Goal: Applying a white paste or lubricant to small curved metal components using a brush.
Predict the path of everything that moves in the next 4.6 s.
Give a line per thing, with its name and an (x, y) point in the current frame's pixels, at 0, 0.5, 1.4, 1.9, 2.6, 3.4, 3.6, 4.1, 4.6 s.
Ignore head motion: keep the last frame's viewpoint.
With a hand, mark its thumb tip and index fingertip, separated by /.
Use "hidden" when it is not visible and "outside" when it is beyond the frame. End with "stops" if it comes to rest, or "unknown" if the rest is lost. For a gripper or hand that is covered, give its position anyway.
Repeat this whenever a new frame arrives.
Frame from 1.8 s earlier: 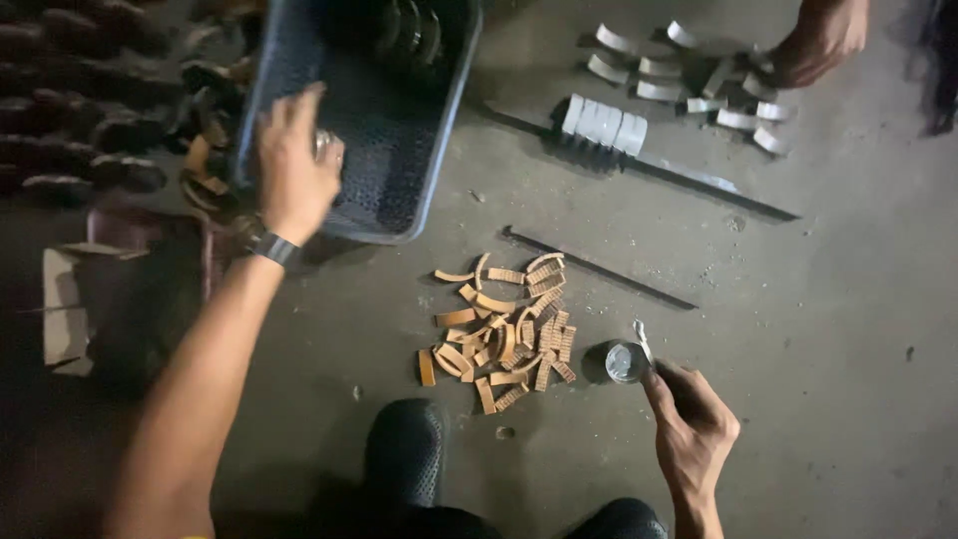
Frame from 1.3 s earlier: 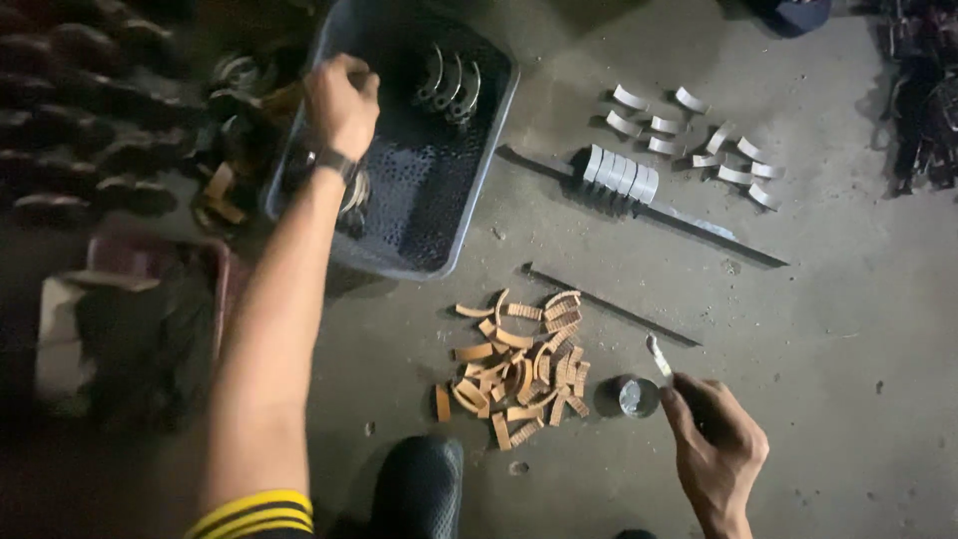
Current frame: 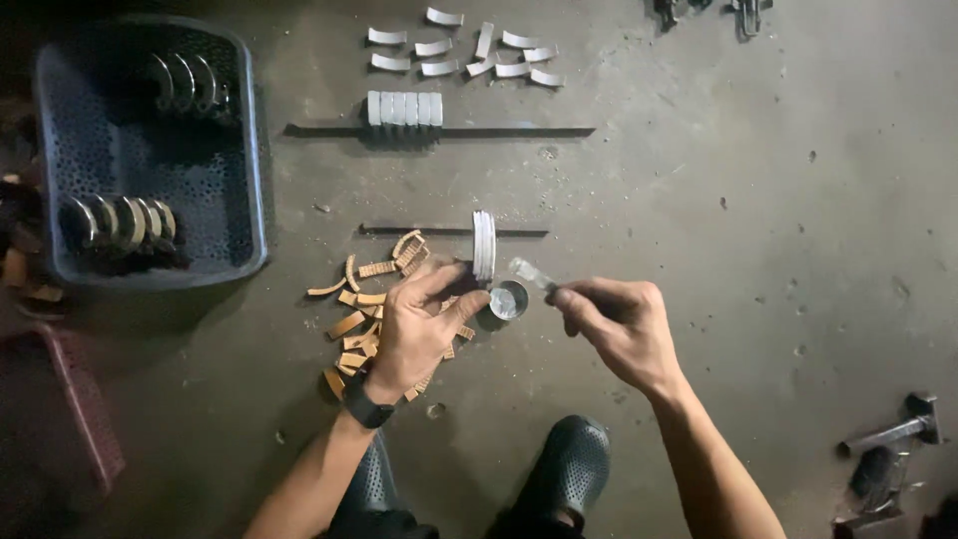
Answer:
small metal spatula: (539, 280) (534, 280) (546, 288) (528, 302) (582, 249) (539, 287) (527, 310) (535, 288) (548, 287)
curved metal brake shoe: (484, 247) (499, 272) (503, 279) (501, 277) (545, 301) (501, 275) (495, 270) (512, 287) (521, 306)
left hand: (486, 296)/(483, 272) (498, 315)/(497, 289) (501, 322)/(504, 295) (506, 320)/(502, 293) (509, 338)/(519, 309) (499, 321)/(501, 297) (498, 319)/(499, 294) (501, 335)/(503, 302) (493, 348)/(501, 319)
right hand: (564, 293)/(555, 295) (556, 297)/(552, 297) (572, 309)/(568, 312) (555, 317)/(554, 311) (597, 274)/(591, 283) (562, 307)/(561, 309) (559, 323)/(556, 322) (557, 299)/(555, 297) (566, 298)/(570, 316)

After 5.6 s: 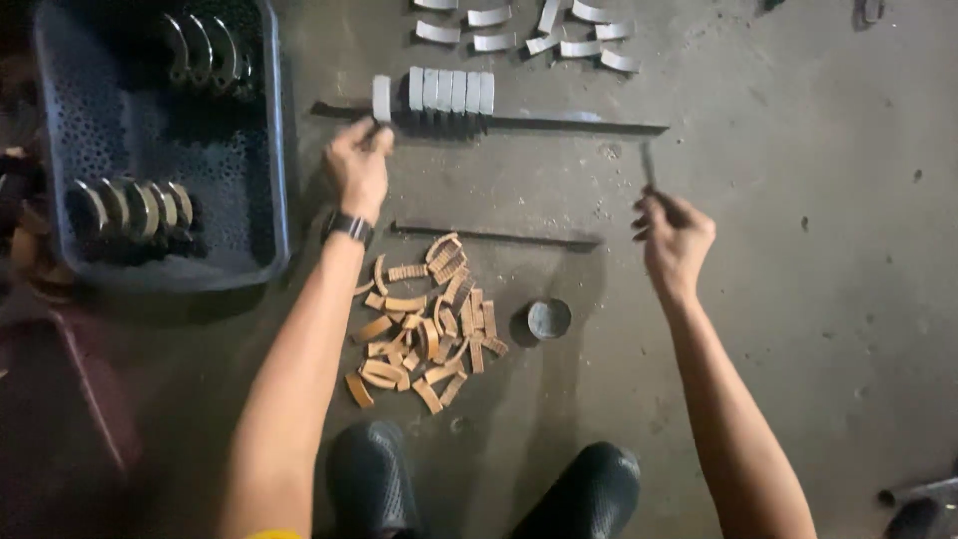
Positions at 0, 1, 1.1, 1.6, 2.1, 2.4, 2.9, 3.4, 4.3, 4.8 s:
small metal spatula: (648, 169) (667, 110) (667, 110) (605, 217) (580, 322) (565, 321) (556, 301) (447, 248) (446, 213) (571, 321)
curved metal brake shoe: (382, 102) (471, 105) (489, 106) (515, 108) stops
curved metal brake shoe: hidden hidden hidden hidden hidden hidden hidden hidden (78, 76) (455, 324)
row of white-coated brake shoes: (452, 94) (521, 103) (538, 105) (566, 113) stops
left hand: (390, 139)/(386, 129) (469, 144)/(464, 125) (487, 145)/(481, 126) (533, 282)/(521, 208) (529, 322)/(563, 271) (525, 309)/(564, 273) (531, 305)/(520, 235) (198, 125)/(183, 118) (117, 123)/(121, 113) (467, 368)/(466, 329)
right hand: (648, 202)/(644, 192) (664, 132)/(661, 130) (663, 133)/(660, 130) (624, 233)/(625, 217) (598, 334)/(596, 333) (589, 334)/(580, 328) (568, 321)/(569, 313) (469, 273)/(474, 262) (462, 251)/(471, 231) (597, 353)/(585, 345)

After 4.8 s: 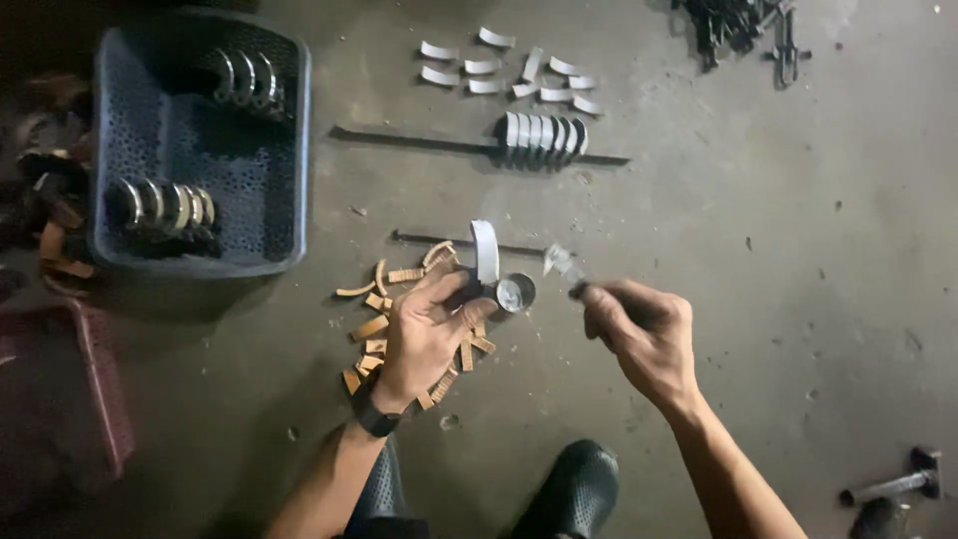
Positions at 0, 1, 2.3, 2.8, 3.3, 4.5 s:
small metal spatula: (569, 271) (549, 321) (554, 314) (562, 236) (542, 235) (496, 300)
curved metal brake shoe: (485, 253) (526, 289) (521, 292) (479, 152) (494, 143) (494, 143)
left hand: (489, 306)/(487, 278) (523, 345)/(526, 307) (504, 340)/(514, 313) (479, 183)/(472, 175) (476, 200)/(471, 184) (188, 121)/(192, 125)
right hand: (590, 292)/(580, 292) (574, 336)/(575, 331) (583, 316)/(579, 304) (573, 264)/(570, 251) (553, 263)/(547, 253) (505, 317)/(512, 292)

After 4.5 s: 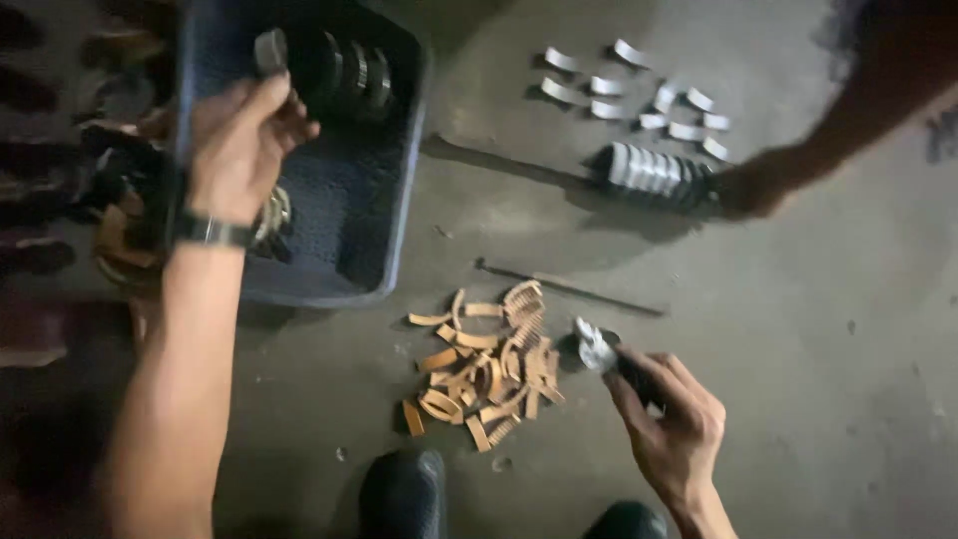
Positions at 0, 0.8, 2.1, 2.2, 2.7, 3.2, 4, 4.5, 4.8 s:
small metal spatula: (606, 350) (663, 402) (690, 401) (692, 398) (681, 386) (677, 433) (686, 399) (671, 366) (661, 336)
curved metal brake shoe: (272, 55) (740, 435) (726, 461) (724, 462) (723, 445) (718, 436) (708, 461) (678, 409) (571, 241)
left hand: (287, 88)/(288, 92) (666, 446)/(665, 415) (636, 458)/(646, 426) (634, 459)/(647, 429) (653, 455)/(652, 413) (653, 448)/(651, 413) (620, 455)/(639, 430) (614, 425)/(623, 400) (548, 266)/(547, 257)
right hand: (615, 371)/(627, 345) (703, 431)/(682, 425) (719, 429)/(707, 420) (720, 425)/(706, 419) (704, 420)/(689, 415) (707, 462)/(702, 452) (715, 425)/(702, 424) (688, 394)/(691, 377) (667, 362)/(672, 347)

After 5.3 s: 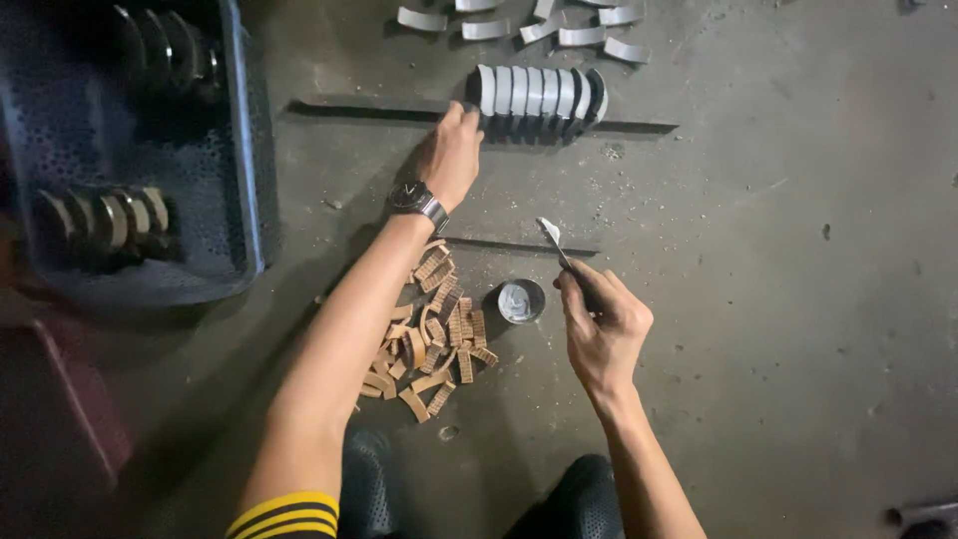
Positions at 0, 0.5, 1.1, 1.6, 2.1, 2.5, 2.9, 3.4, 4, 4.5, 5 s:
small metal spatula: (558, 246) (511, 256) (463, 282) (550, 302) (556, 370) (568, 344) (540, 385) (550, 358) (576, 332) (595, 255) (570, 270)
curved metal brake shoe: (57, 216) (57, 216) (42, 191) (298, 312) (522, 381) (502, 368) (505, 379) (513, 388) (534, 402) (502, 309) (468, 83)
left hand: (478, 133)/(475, 113) (293, 243)/(281, 237) (131, 222)/(105, 189) (350, 333)/(343, 313) (532, 413)/(523, 380) (516, 403)/(508, 372) (523, 413)/(515, 376) (518, 418)/(516, 383) (517, 426)/(520, 398) (489, 331)/(493, 312) (470, 116)/(458, 92)
right hand: (569, 274)/(572, 256) (530, 280)/(535, 254) (498, 306)/(486, 281) (577, 323)/(579, 304) (590, 393)/(579, 391) (602, 378)/(595, 369) (574, 411)/(576, 401) (583, 386)/(582, 373) (609, 362)/(603, 370) (598, 295)/(599, 273) (576, 307)/(570, 291)

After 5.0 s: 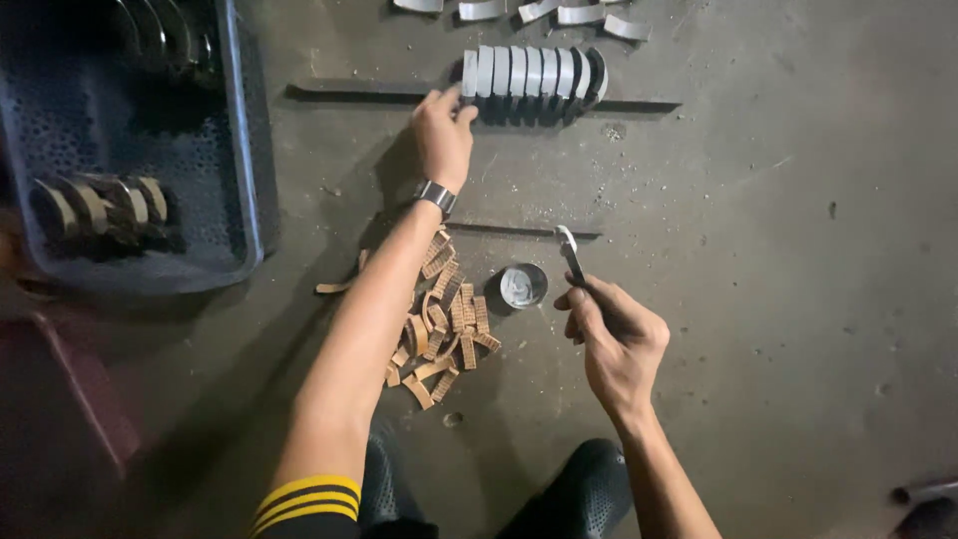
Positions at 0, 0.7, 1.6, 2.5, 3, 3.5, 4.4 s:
small metal spatula: (572, 258) (499, 266) (505, 287) (565, 340) (559, 372) (565, 354) (584, 355)
curved metal brake shoe: (58, 210) (58, 210) (299, 272) (534, 347) (531, 341) (540, 359) (532, 355)
left hand: (470, 108)/(458, 84) (310, 239)/(304, 223) (270, 307)/(289, 288) (531, 402)/(532, 365) (528, 391)/(519, 354) (526, 404)/(523, 370) (514, 404)/(523, 373)
right hand: (578, 293)/(572, 278) (523, 305)/(523, 281) (526, 322)/(529, 300) (593, 371)/(586, 365) (590, 395)/(593, 384) (597, 380)/(595, 366) (614, 368)/(606, 355)

